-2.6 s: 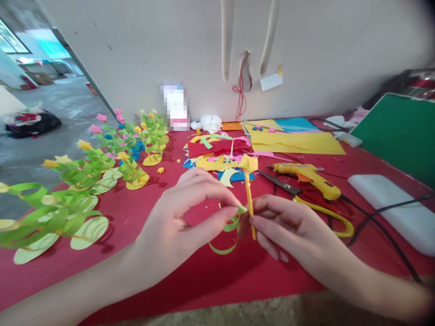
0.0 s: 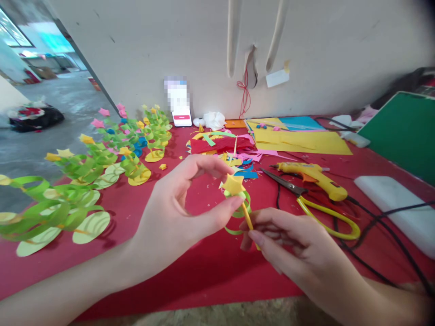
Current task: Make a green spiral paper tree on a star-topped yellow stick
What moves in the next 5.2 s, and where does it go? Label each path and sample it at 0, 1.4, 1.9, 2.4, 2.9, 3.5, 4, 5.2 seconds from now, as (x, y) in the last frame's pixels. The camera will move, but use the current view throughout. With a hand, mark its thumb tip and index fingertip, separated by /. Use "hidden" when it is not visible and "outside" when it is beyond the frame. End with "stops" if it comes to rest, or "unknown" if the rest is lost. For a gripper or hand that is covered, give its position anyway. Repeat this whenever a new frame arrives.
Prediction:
left hand: (236, 199)/(232, 174) (231, 197)/(230, 170) (231, 197)/(230, 171) (231, 197)/(231, 175) (229, 194)/(230, 170) stops
right hand: (249, 234)/(246, 242) (256, 237)/(248, 234) (258, 235)/(249, 229) (260, 240)/(249, 232) (257, 243)/(248, 243) (257, 240)/(248, 247) (257, 241)/(252, 249) (254, 237)/(242, 233)

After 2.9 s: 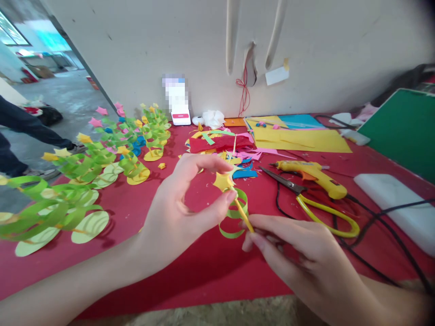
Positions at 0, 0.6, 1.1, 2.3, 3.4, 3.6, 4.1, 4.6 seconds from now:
green paper spiral: (235, 213) (235, 211) (235, 211) (234, 211) (242, 201) (241, 206) (237, 212) (236, 213)
star-topped yellow stick: (241, 212) (243, 214) (242, 212) (242, 212) (252, 213) (249, 217) (245, 226) (245, 228)
left hand: (227, 192)/(229, 169) (228, 191)/(230, 168) (227, 191)/(229, 170) (227, 193)/(229, 170) (225, 183)/(232, 169) (231, 191)/(233, 171) (232, 195)/(232, 182) (233, 197)/(232, 184)
right hand: (256, 242)/(247, 242) (255, 239)/(247, 246) (256, 239)/(251, 248) (252, 236)/(240, 232) (251, 219)/(248, 239) (248, 226)/(246, 250) (244, 231)/(239, 258) (244, 232)/(237, 257)

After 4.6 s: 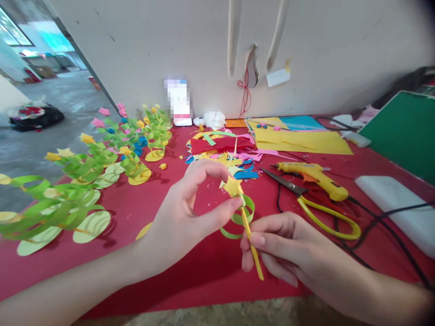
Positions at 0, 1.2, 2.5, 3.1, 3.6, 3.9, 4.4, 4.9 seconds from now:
green paper spiral: (239, 215) (249, 214) (244, 219) (242, 219) (240, 213) (239, 206) (219, 210) (168, 198)
star-topped yellow stick: (247, 229) (253, 230) (252, 231) (251, 229) (250, 220) (253, 208) (233, 208) (171, 186)
yellow paper circle: (143, 232) (143, 232) (143, 232) (143, 232) (143, 232) (143, 232) (146, 241) (135, 246)
left hand: (236, 198)/(234, 185) (232, 208)/(233, 205) (233, 211)/(229, 205) (230, 205)/(231, 205) (225, 200)/(230, 183) (173, 209)/(183, 205) (154, 249)/(157, 223) (153, 249)/(158, 231)
right hand: (247, 234)/(239, 258) (257, 244)/(256, 255) (253, 243)/(255, 262) (253, 240)/(254, 261) (251, 229)/(251, 248) (255, 217)/(248, 232) (234, 211)/(231, 228) (175, 194)/(180, 200)

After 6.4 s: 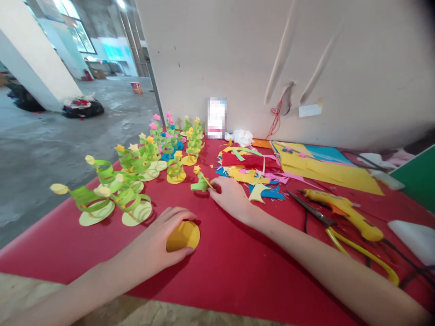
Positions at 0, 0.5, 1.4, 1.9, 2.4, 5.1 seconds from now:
green paper spiral: (200, 183) (219, 155) (206, 183) (204, 182) (206, 186) (206, 186)
star-topped yellow stick: (207, 181) (221, 160) (202, 193) stops
narrow yellow paper strip: (324, 167) (324, 167) (324, 167) (324, 167) (324, 167) (334, 144)
right hand: (208, 191)/(211, 189) (224, 170)/(222, 171) (207, 198)/(209, 198) (206, 197)/(207, 195) (210, 198)/(213, 195) (326, 140)/(327, 137)

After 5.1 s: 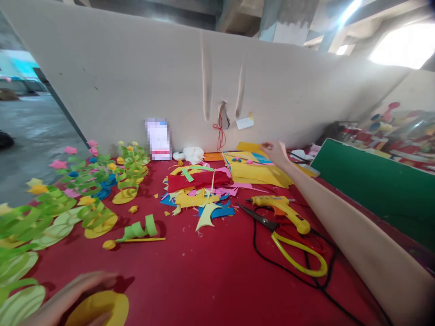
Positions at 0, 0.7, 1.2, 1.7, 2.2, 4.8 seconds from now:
yellow paper circle: hidden outside outside outside (100, 268) hidden
narrow yellow paper strip: (265, 151) (239, 202) outside outside outside hidden

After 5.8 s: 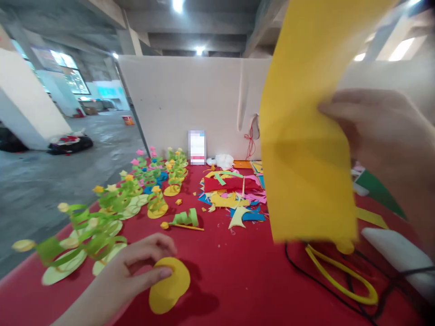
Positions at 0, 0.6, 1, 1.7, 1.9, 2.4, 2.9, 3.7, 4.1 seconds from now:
yellow paper circle: (171, 277) (204, 194) (223, 222) (227, 211) (226, 210) (227, 213) (224, 214) (228, 214) (237, 212)
wide yellow paper sheet: (313, 127) (225, 268) (228, 275) (234, 257) (234, 256) (240, 258) (240, 260) (246, 257) (257, 253)
left hand: (174, 267)/(167, 275) (202, 189)/(202, 189) (227, 215)/(218, 184) (221, 209)/(223, 217) (220, 208)/(221, 218) (231, 218)/(232, 221) (226, 217)/(211, 240) (226, 213)/(235, 209) (239, 207)/(248, 195)
right hand: (316, 107)/(310, 108) (255, 247)/(240, 230) (244, 224)/(233, 209) (248, 218)/(244, 208) (250, 219)/(240, 200) (248, 219)/(238, 195) (246, 222)/(236, 194) (266, 219)/(246, 203) (270, 179)/(250, 184)

